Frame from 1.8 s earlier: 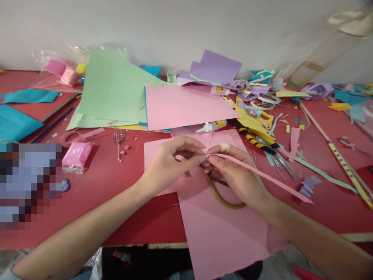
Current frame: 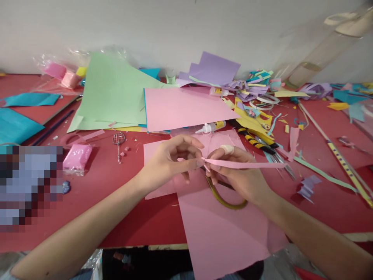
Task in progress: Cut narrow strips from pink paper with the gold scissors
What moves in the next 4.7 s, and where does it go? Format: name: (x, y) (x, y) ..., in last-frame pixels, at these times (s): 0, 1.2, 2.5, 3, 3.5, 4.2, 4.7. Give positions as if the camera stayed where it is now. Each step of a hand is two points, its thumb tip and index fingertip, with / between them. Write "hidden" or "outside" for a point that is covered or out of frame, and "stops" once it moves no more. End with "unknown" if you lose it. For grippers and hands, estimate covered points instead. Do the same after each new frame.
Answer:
narrow pink paper strip: (244, 165) (261, 178) (220, 194) (203, 198) (207, 194) (206, 189) (207, 194)
left hand: (204, 161)/(202, 149) (205, 163)/(203, 163) (204, 180)/(201, 167) (201, 166)/(200, 168) (202, 163)/(204, 166) (203, 160)/(204, 160) (200, 159)/(203, 162)
right hand: (209, 165)/(212, 163) (207, 161)/(208, 165) (202, 171)/(204, 166) (204, 163)/(204, 161) (207, 161)/(209, 162) stops

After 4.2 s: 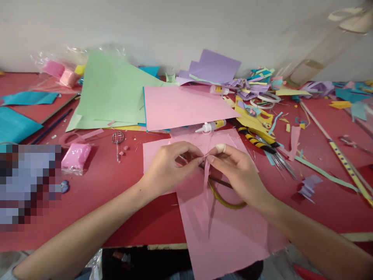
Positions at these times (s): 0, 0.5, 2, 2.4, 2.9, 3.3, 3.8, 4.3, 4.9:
narrow pink paper strip: (206, 188) (207, 193) (215, 200) (216, 198) (222, 194) (220, 192) (205, 196) (203, 192) (191, 196)
left hand: (202, 159)/(204, 159) (200, 158)/(203, 161) (196, 165)/(202, 166) (199, 167)/(204, 168) (196, 168)/(204, 168) (196, 168)/(203, 168) (198, 165)/(202, 164) (199, 162)/(201, 168) (202, 160)/(201, 163)
right hand: (207, 156)/(209, 160) (207, 158)/(208, 160) (206, 165)/(207, 166) (205, 165)/(207, 165) (203, 164)/(205, 164) (204, 164)/(204, 162) (205, 163)/(207, 161) (204, 162)/(206, 163) (205, 160)/(210, 161)

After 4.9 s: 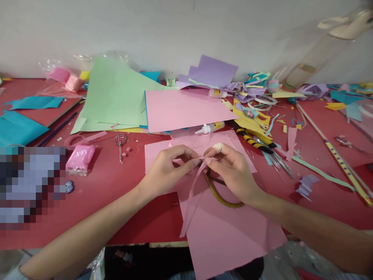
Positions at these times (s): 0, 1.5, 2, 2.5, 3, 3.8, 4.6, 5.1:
narrow pink paper strip: (191, 194) (200, 197) (201, 197) (202, 197) (203, 197) (203, 194) (200, 195) (193, 197)
left hand: (202, 160)/(201, 163) (199, 160)/(200, 162) (194, 159)/(198, 161) (199, 159)/(201, 162) stops

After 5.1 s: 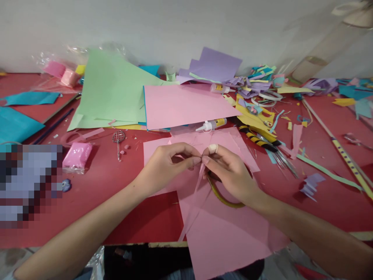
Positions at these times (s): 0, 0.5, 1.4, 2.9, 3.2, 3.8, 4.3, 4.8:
narrow pink paper strip: (193, 198) (193, 194) (217, 193) (199, 187) (192, 199) (185, 197) (184, 184) (154, 173)
left hand: (200, 160)/(202, 161) (198, 158)/(198, 162) (199, 159)/(200, 161) (198, 162)/(200, 163) (201, 162)/(202, 161) (199, 161)/(204, 163) (205, 164)/(207, 163) (207, 160)/(208, 166)

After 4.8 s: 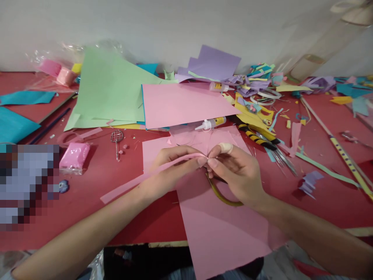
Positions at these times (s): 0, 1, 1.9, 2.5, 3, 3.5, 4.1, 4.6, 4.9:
narrow pink paper strip: (153, 173) (180, 159) (183, 164) (178, 140) (199, 142) (203, 147) (205, 151) stops
left hand: (207, 159)/(208, 165) (206, 159)/(206, 157) (200, 161)/(206, 161) (202, 162)/(206, 160) (205, 163)/(209, 159) (206, 165)/(208, 161) (208, 165)/(209, 161) (206, 165)/(207, 162) (204, 164)/(205, 163)
right hand: (208, 159)/(210, 161) (210, 156)/(212, 158) (209, 160)/(208, 160) (208, 160)/(210, 161) (209, 162)/(209, 165) (210, 164)/(212, 168) (210, 165)/(210, 166) (209, 164)/(211, 169) (208, 166)/(210, 170)

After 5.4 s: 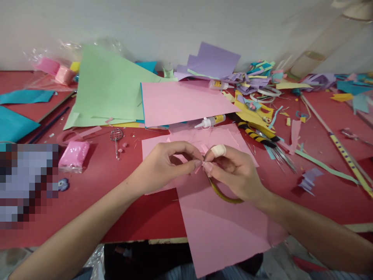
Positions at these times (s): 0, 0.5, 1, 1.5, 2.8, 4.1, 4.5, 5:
narrow pink paper strip: (203, 150) (202, 154) (204, 150) (208, 169) (205, 166) (205, 158) (204, 150) (189, 140)
left hand: (199, 163)/(202, 164) (197, 161)/(201, 162) (195, 160)/(202, 160) (198, 162)/(203, 162) (198, 159)/(204, 159) (207, 163)/(210, 159) (202, 158)/(208, 157) (202, 158)/(210, 159)
right hand: (204, 164)/(207, 168) (203, 162)/(207, 166) (203, 161)/(207, 165) (206, 163)/(206, 167) (204, 159)/(204, 162) (206, 159)/(206, 158) (206, 157)/(208, 157) (208, 155)/(211, 155)

